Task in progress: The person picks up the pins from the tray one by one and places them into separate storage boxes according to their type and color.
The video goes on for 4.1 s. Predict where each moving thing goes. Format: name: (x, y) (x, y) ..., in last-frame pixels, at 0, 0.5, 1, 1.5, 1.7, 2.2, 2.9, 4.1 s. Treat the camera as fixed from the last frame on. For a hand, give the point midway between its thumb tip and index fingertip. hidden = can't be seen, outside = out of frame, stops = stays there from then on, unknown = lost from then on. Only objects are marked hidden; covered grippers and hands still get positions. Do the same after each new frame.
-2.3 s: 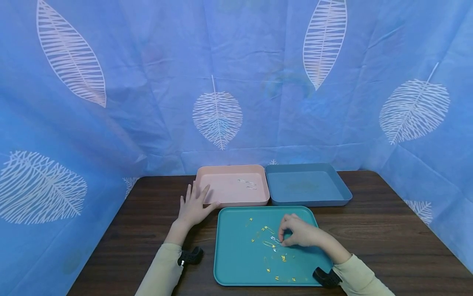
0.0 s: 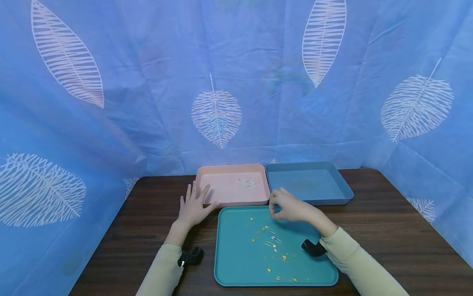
silver safety pin: (273, 217) (260, 203) (253, 196) (247, 194) stops
right hand: (279, 217) (268, 204) (261, 194) (257, 187) (256, 186) (256, 187) (266, 195) (282, 219)

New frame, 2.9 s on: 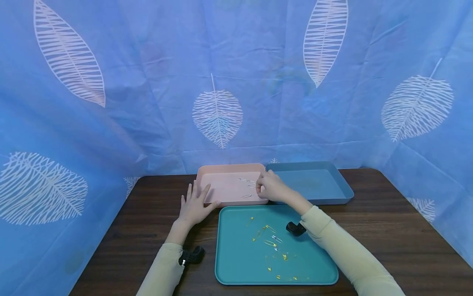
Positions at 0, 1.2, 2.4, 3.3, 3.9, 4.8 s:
silver safety pin: (276, 239) (276, 239) (277, 238) (277, 237) (275, 229) (265, 212)
right hand: (266, 195) (283, 219) (283, 239) (287, 238) (283, 228) (273, 212)

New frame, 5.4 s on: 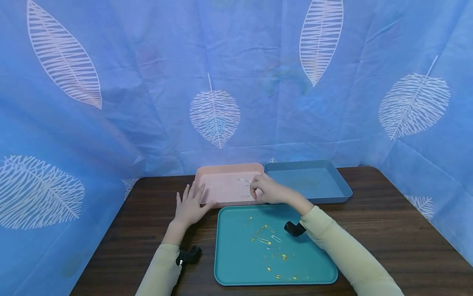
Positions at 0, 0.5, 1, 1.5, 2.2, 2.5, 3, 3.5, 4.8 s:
silver safety pin: (255, 200) (249, 192) (243, 184) (238, 180) (229, 181) (230, 183) stops
right hand: (262, 199) (257, 191) (251, 184) (247, 180) (237, 178) (237, 178) (237, 177) (244, 178) (267, 201)

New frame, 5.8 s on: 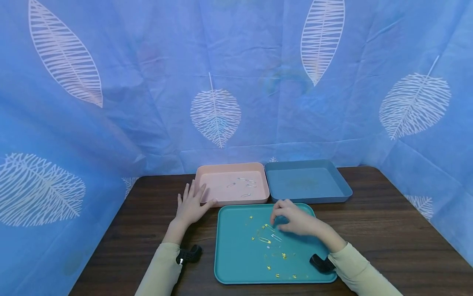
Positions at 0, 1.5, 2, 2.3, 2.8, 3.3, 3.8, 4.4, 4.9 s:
silver safety pin: (276, 238) (278, 236) (274, 227) (272, 220) (267, 208) (257, 197) (248, 189) (242, 182) (239, 181)
right hand: (281, 227) (285, 235) (281, 225) (279, 218) (274, 208) (264, 197) (255, 187) (249, 181) (246, 179)

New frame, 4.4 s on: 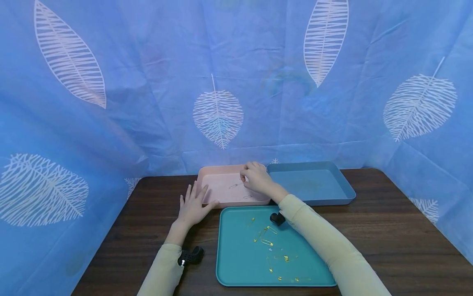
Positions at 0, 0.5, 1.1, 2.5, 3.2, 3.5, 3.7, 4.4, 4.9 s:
right hand: (251, 182) (248, 180) (249, 178) (254, 189) (268, 205) (271, 212) (273, 218) (283, 240) (284, 249)

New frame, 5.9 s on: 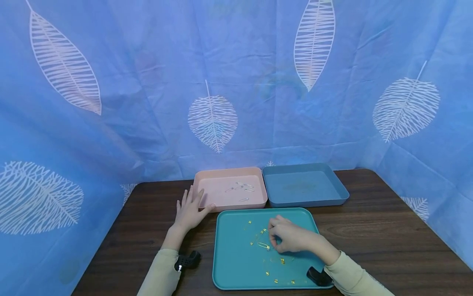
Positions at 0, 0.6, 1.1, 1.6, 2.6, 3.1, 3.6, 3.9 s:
silver safety pin: (272, 248) (269, 238) (267, 224) (258, 209) (242, 192) (238, 190) stops
right hand: (282, 247) (278, 234) (274, 218) (266, 205) (249, 188) (245, 186) stops

